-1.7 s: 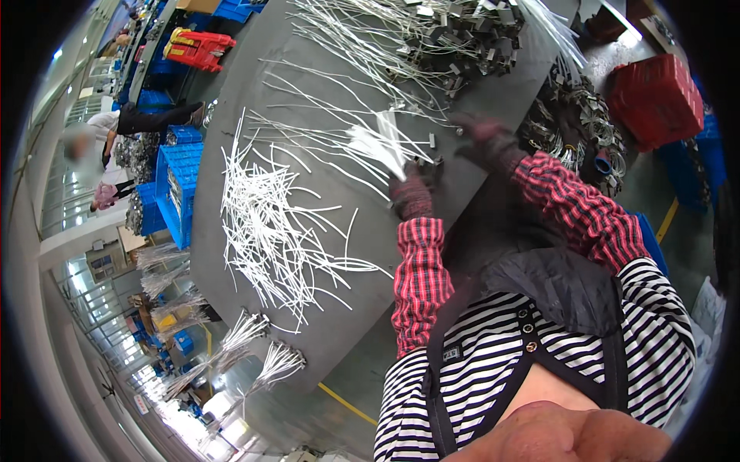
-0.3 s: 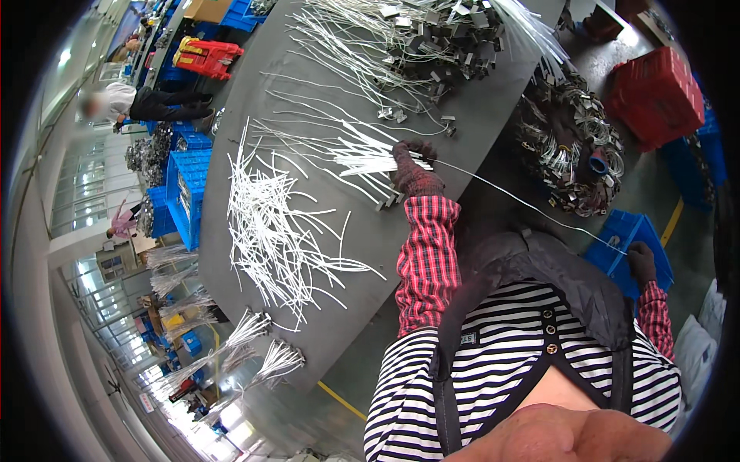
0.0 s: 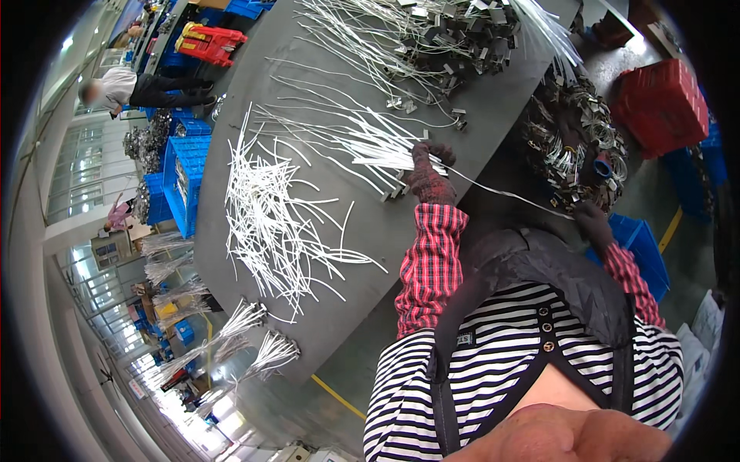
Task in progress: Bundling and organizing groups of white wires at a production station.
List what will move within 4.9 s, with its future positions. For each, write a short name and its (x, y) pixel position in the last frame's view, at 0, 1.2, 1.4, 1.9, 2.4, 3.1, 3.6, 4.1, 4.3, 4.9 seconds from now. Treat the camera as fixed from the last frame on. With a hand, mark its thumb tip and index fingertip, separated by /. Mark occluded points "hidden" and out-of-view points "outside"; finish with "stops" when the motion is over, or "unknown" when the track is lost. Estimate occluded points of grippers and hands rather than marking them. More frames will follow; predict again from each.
handful of short white sleeves: (387, 151) (370, 166) (377, 166) (348, 194) (371, 157) (359, 153) (340, 156) (377, 159) (374, 154) (393, 153)
long wire with metal clip: (486, 188) (322, 129) (319, 130) hidden hidden hidden hidden hidden hidden hidden
long wire with metal clip: (361, 84) (361, 84) (361, 84) (358, 82) (357, 120) (479, 173) (504, 180) (348, 130) (317, 129) hidden
left hand: (418, 144)/(430, 144) (411, 168)/(409, 159) (417, 173)/(411, 166) (378, 190)/(386, 189) (408, 146)/(416, 152) (389, 140)/(403, 139) (369, 141)/(379, 138) (417, 153)/(429, 152) (405, 155)/(411, 153) (422, 146)/(438, 149)
right hand: (579, 216)/(577, 211) (425, 164)/(420, 162) (422, 169)/(419, 165) (465, 114)/(457, 104) (445, 166)/(442, 160) (579, 211)/(579, 203) (613, 229)/(612, 222) (450, 172)/(443, 142) (416, 167)/(406, 137) (466, 174)/(461, 162)

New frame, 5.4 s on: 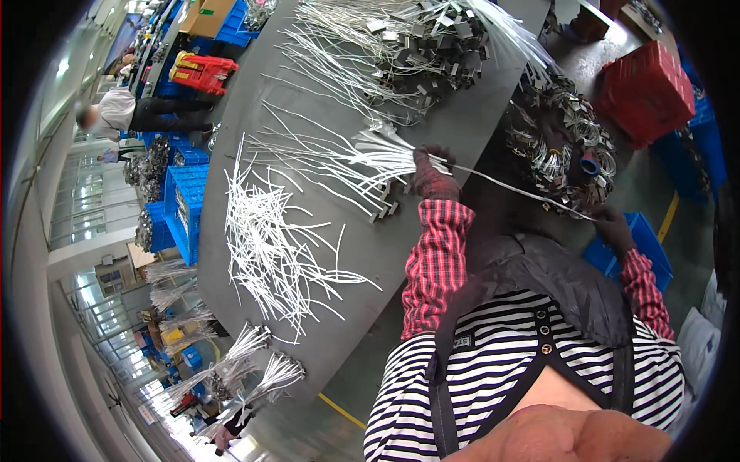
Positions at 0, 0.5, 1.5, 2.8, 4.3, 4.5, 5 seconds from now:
handful of short white sleeves: (387, 156) (349, 177) (370, 141) (384, 182) (315, 215) (328, 209) (362, 184)
long wire with metal clip: (503, 185) (517, 199) hidden hidden hidden hidden hidden
long wire with metal clip: hidden hidden hidden (372, 129) (486, 216) (460, 216) hidden
left hand: (418, 149)/(431, 147) (375, 156)/(388, 157) (398, 160)/(392, 162) (423, 168)/(428, 166) (340, 189)/(353, 187) (359, 190)/(371, 184) (393, 190)/(399, 194)
right hand: (597, 221)/(594, 213) (622, 237)/(620, 227) (416, 151)/(408, 137) (455, 199)/(454, 185) (610, 254)/(608, 250) (582, 240)/(580, 235) (417, 163)/(410, 153)

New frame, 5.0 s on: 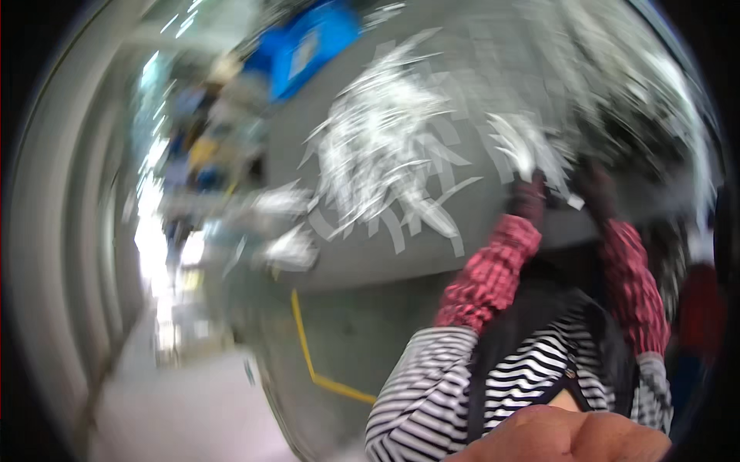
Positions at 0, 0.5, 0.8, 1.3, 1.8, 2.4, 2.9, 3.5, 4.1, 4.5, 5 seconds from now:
handful of short white sleeves: (517, 148) (523, 226) (538, 172) (537, 160) (511, 141) (521, 163) (505, 138) (562, 129) (570, 145) (550, 125) (505, 124)
long wire with metal clip: hidden hidden (570, 109) (586, 234) (596, 270) (498, 110) hidden hidden hidden hidden hidden
long wire with metal clip: hidden hidden hidden hidden hidden hidden (553, 71) (562, 85) (613, 222) (613, 217) (597, 218)
left hand: (540, 174)/(536, 181) (533, 258)/(531, 254) (558, 191)/(564, 200) (572, 176)/(576, 187) (539, 147)/(551, 154) (554, 199)/(551, 183) (528, 158)/(536, 165) (581, 169)/(581, 164) (595, 157)/(601, 167) (575, 132)/(587, 141) (531, 126)/(542, 128)
right hand: (576, 173)/(574, 161) (603, 159)/(597, 152) (611, 203)/(603, 194) (612, 327)/(616, 316) (621, 373)/(624, 370) (561, 199)/(564, 177) (594, 152)/(594, 134) (595, 198)/(585, 185) (612, 255)/(613, 243) (616, 264)/(615, 252) (631, 276)/(629, 267)

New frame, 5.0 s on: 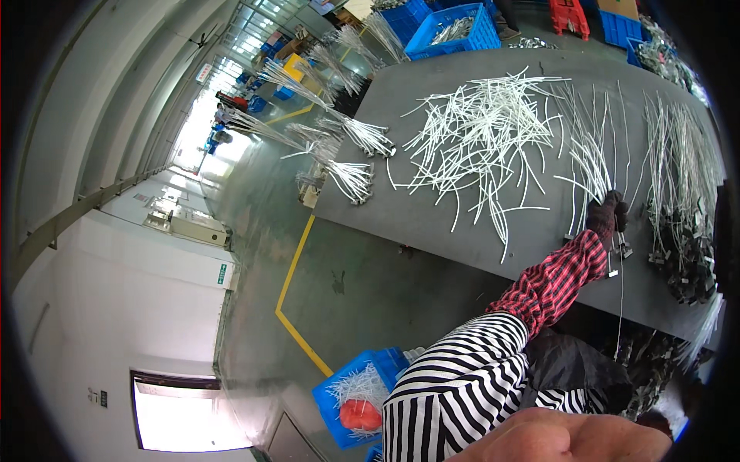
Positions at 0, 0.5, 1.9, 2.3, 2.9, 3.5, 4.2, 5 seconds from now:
handful of short white sleeves: (594, 176) (563, 164) (591, 203) (574, 180) (592, 198) (576, 175) (544, 168) (628, 213)
long wire with metal clip: (622, 295) (606, 320) hidden hidden hidden hidden hidden hidden
long wire with metal clip: hidden hidden (640, 146) (640, 146) (618, 288) (622, 329) (614, 309) hidden
left hand: (612, 188)/(618, 196) (587, 173)/(596, 182) (596, 223)/(591, 225) (590, 199)/(597, 209) (614, 212)/(620, 229) (600, 185)/(608, 194) (568, 169)/(577, 178) (620, 226)/(619, 238)
right hand: (623, 361)/(625, 353) (596, 436)/(599, 430) (615, 243)/(619, 233) (627, 236)/(633, 213) (603, 380)/(606, 374) (590, 442)/(593, 437) (604, 420)/(607, 414) (643, 212)/(652, 198)

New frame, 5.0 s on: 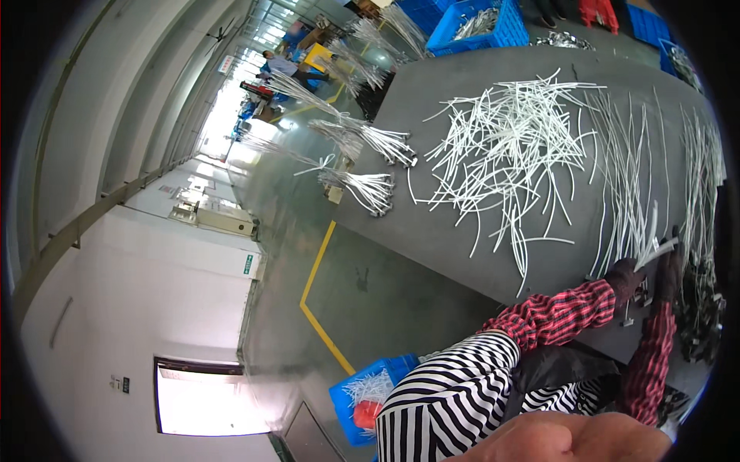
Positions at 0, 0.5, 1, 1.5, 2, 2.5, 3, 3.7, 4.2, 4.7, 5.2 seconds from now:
handful of short white sleeves: (651, 248) (616, 204) (613, 229) (625, 228) (619, 218) (619, 280) (603, 210) (619, 282) (645, 268) (632, 246) (587, 205)
long wire with metal clip: (665, 162) (671, 176) (643, 208) (623, 358) (618, 388) (643, 237) hidden hidden hidden hidden hidden
long wire with metal clip: hidden hidden hidden hidden hidden hidden hidden (668, 248) (624, 376) (619, 383) (618, 330)
left hand: (642, 262)/(639, 273) (628, 224)/(631, 244) (627, 253)/(629, 266) (637, 247)/(642, 259) (637, 241)/(640, 249) (635, 307)/(635, 316) (612, 235)/(609, 238) (632, 303)/(631, 308) (650, 290)/(652, 302) (647, 262)/(649, 273) (606, 219)/(613, 226)
right hand: (667, 248)/(677, 233) (667, 258)/(670, 239) (606, 315)/(606, 301) (579, 452)/(581, 447) outside (614, 376)/(634, 359) (665, 294)/(680, 276) (626, 342)/(638, 325) outside/(581, 460) outside (612, 423)/(612, 421)

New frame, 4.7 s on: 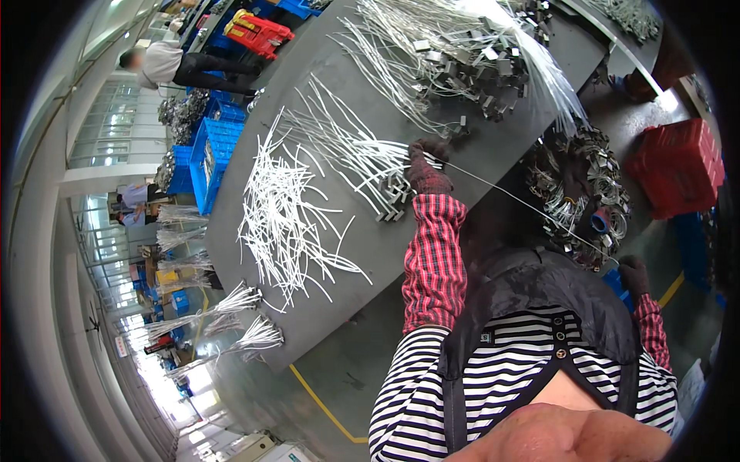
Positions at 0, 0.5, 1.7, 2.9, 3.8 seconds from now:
handful of short white sleeves: (387, 156) (331, 191) (395, 167) (384, 157) (365, 183)
long wire with metal clip: (526, 204) (461, 197) hidden hidden hidden
long wire with metal clip: hidden hidden hidden (511, 197) (475, 193)
left hand: (410, 143)/(424, 143) (350, 176)/(360, 171) (422, 165)/(427, 169) (408, 145)/(415, 144) (389, 166)/(401, 161)
right hand: (621, 267)/(620, 263) (573, 217)/(572, 215) (422, 175)/(417, 159) (605, 255)/(604, 251) (575, 227)/(572, 223)

